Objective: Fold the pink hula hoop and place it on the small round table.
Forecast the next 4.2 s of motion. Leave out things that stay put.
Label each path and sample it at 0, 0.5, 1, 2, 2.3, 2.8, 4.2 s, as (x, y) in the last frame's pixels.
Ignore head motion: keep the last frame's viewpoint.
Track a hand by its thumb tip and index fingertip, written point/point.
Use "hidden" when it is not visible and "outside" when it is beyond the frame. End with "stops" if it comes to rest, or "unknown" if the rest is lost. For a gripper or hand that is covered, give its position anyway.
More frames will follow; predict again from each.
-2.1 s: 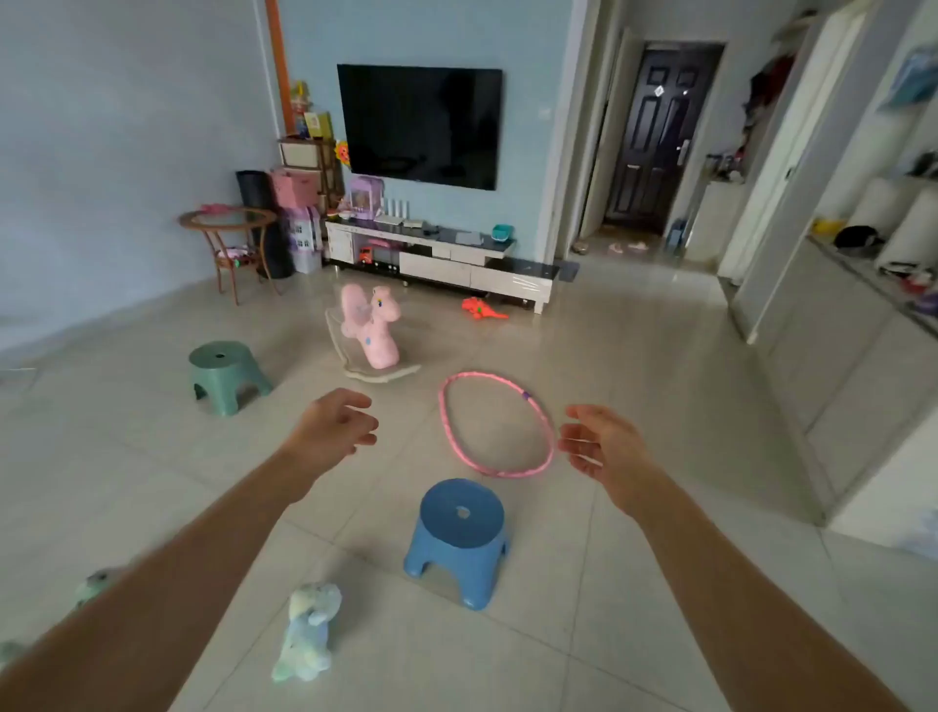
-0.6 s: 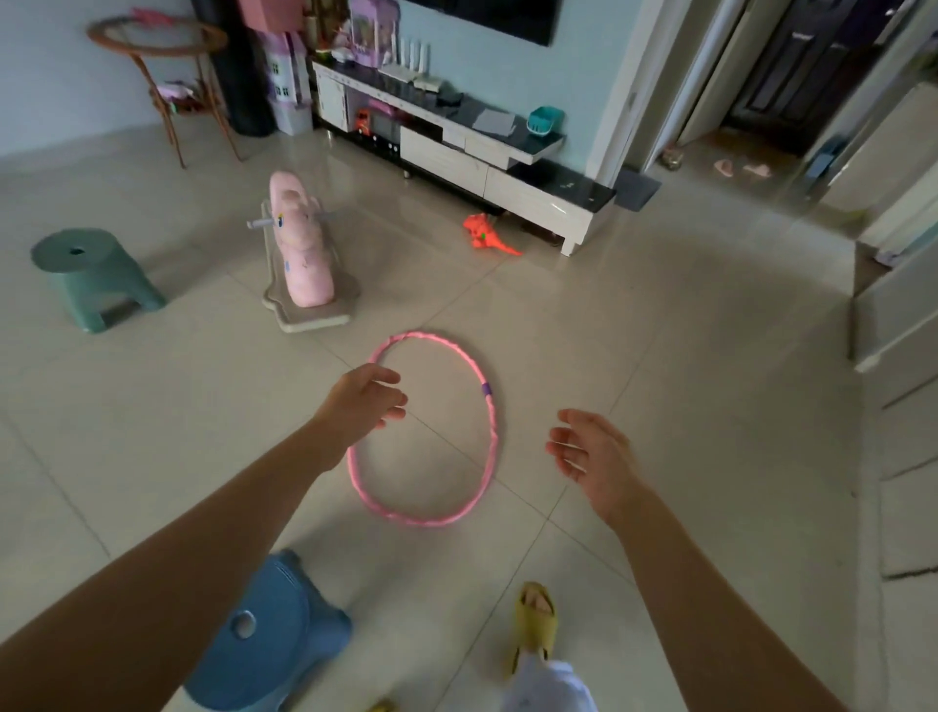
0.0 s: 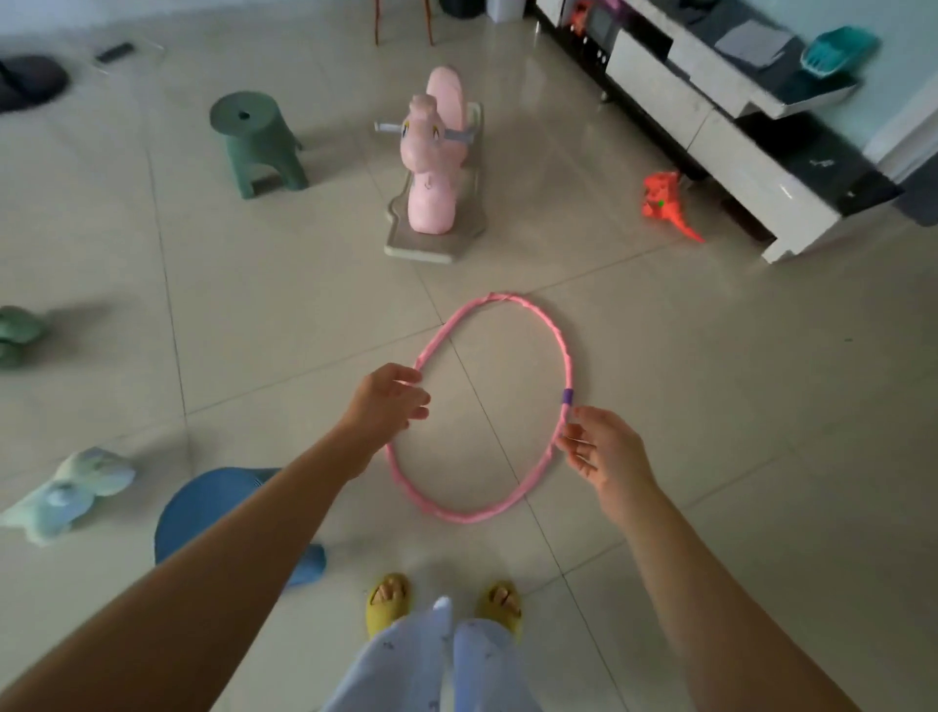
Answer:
pink hula hoop: (481, 407) (481, 407) (476, 421) (487, 389) (487, 344) (483, 335) (363, 218)
left hand: (419, 394)/(422, 380) (429, 450)/(430, 441) (432, 495)/(432, 489) (432, 435)/(437, 423) (421, 353)/(426, 338) (441, 265)/(397, 162) outside
right hand: (569, 416)/(567, 417) (501, 466)/(501, 464) (458, 517)/(463, 507) (470, 453)/(484, 443) (482, 357)/(499, 347) (537, 83)/(560, 81) (493, 334)/(510, 338)

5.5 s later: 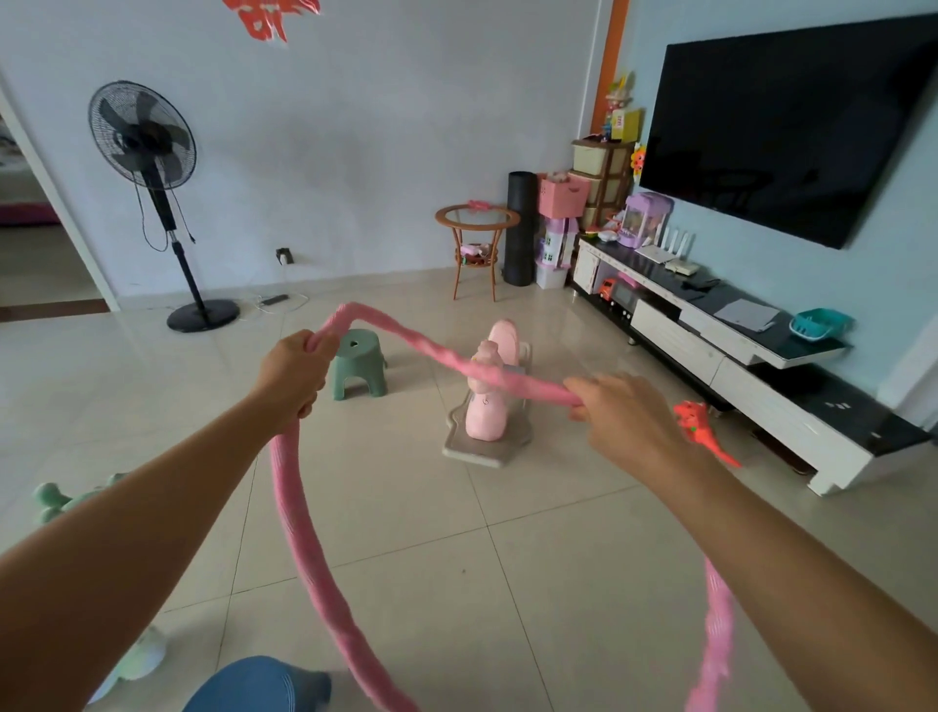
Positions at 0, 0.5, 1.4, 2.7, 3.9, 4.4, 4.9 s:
pink hula hoop: (498, 514) (439, 492) (459, 532) (414, 470) (461, 548) (387, 523) (426, 547)
left hand: (333, 335)/(329, 362) (455, 376)/(440, 407) (496, 396)/(490, 394) (433, 360)/(440, 383) (368, 376)/(354, 398) (422, 401)/(410, 421) (413, 372)/(445, 429)
right hand: (569, 398)/(564, 383) (497, 418)/(469, 419) (514, 474)/(529, 455) (494, 430)/(495, 409) (540, 501)/(540, 469) (378, 488)/(421, 474) (436, 439)/(463, 452)

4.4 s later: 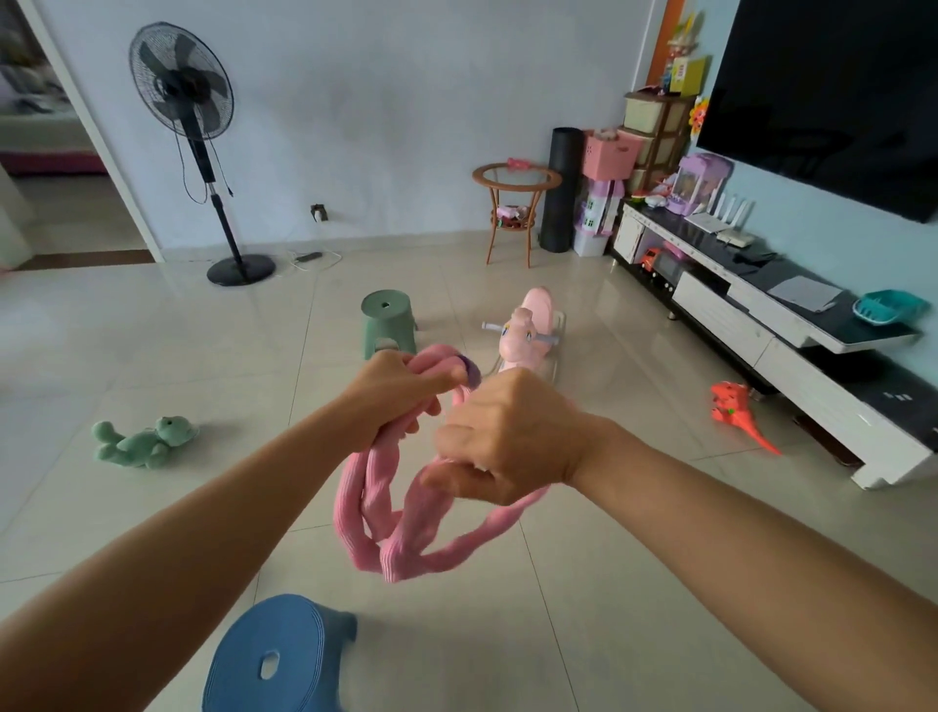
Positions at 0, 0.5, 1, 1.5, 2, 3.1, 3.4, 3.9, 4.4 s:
pink hula hoop: (425, 492) (465, 521) (528, 509) (497, 487) (483, 464) (545, 380) (638, 345) (661, 290) (659, 240)
left hand: (464, 369)/(450, 389) (457, 339)/(487, 400) (540, 441)/(537, 429) (520, 404)/(509, 413) (515, 341)/(527, 367) (477, 336)/(480, 320) (573, 309)/(573, 297) (611, 261)/(608, 255) (620, 216)/(620, 213)
right hand: (420, 458)/(462, 446) (481, 411)/(507, 426) (535, 330)/(522, 334) (567, 511)/(589, 517) (538, 488)/(482, 479) (639, 355)/(609, 368) (722, 317)/(697, 322) (726, 269)/(702, 279) (708, 223)/(690, 235)

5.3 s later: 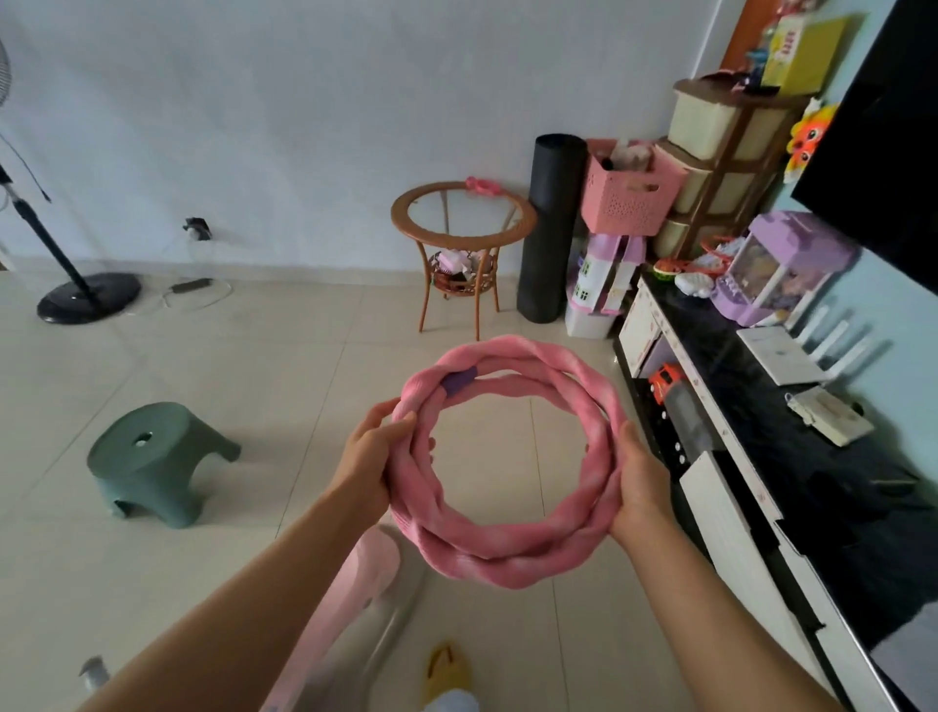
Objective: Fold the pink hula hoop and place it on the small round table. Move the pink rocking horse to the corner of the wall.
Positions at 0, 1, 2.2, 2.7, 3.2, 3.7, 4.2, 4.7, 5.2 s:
pink hula hoop: (507, 460) (512, 215) (471, 171) (465, 194) (468, 195) (468, 195) (468, 195) hidden hidden
left hand: (414, 418)/(416, 403) (463, 211)/(457, 199) (440, 176)/(439, 173) (438, 197)/(433, 198) (429, 188)/(419, 196) (418, 162)/(409, 167) (394, 171)/(381, 176) (388, 212)/(374, 218) (414, 292)/(402, 302)
right hand: (616, 420)/(591, 428) (544, 216)/(547, 211) (490, 173)/(492, 170) (485, 192)/(486, 191) (490, 179)/(492, 183) (473, 153)/(470, 158) (425, 158)/(418, 160) (386, 178)/(377, 180) (372, 233)/(361, 239)

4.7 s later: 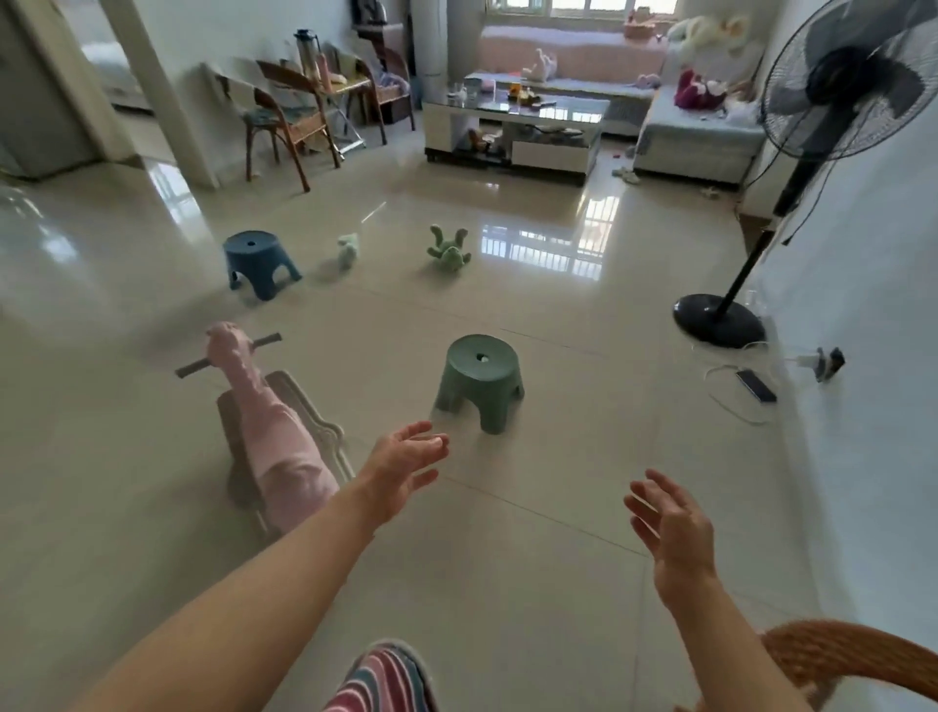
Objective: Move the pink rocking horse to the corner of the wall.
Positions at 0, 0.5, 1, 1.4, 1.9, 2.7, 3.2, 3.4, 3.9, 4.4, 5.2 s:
pink rocking horse: (281, 448) (281, 448) (281, 448) (281, 448) (281, 448) (281, 448) (282, 456) (287, 462) (295, 469) (295, 454) (251, 384)
left hand: (440, 444)/(437, 423) (181, 420)/(178, 404) (210, 385)/(198, 376) (286, 339)/(272, 336) (268, 313)/(256, 317) (218, 347)/(206, 364) (256, 408)/(247, 422) (263, 430)/(253, 454) (279, 453)/(263, 492) (258, 437)/(240, 470) (180, 317)/(131, 339)
right hand: (643, 486)/(641, 470) (379, 409)/(380, 397) (377, 329)/(375, 323) (400, 276)/(395, 272) (349, 239)/(344, 238) (234, 288)/(223, 294) (245, 353)/(231, 364) (251, 368)/(237, 381) (256, 382)/(244, 391) (251, 362)/(248, 371) (240, 259)/(231, 264)

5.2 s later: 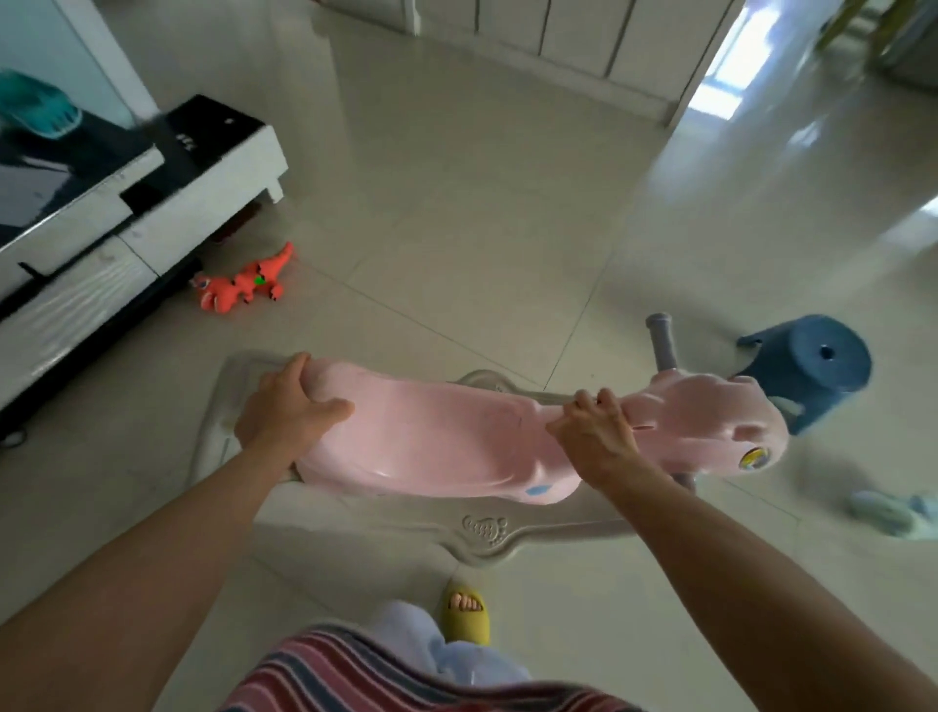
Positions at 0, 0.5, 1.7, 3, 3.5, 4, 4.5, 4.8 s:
pink rocking horse: (484, 445) (551, 475) outside outside outside outside outside outside
left hand: (349, 404)/(302, 354) (441, 368)/(423, 308) outside unknown
right hand: (572, 443)/(564, 427) (648, 502)/(640, 493) outside unknown

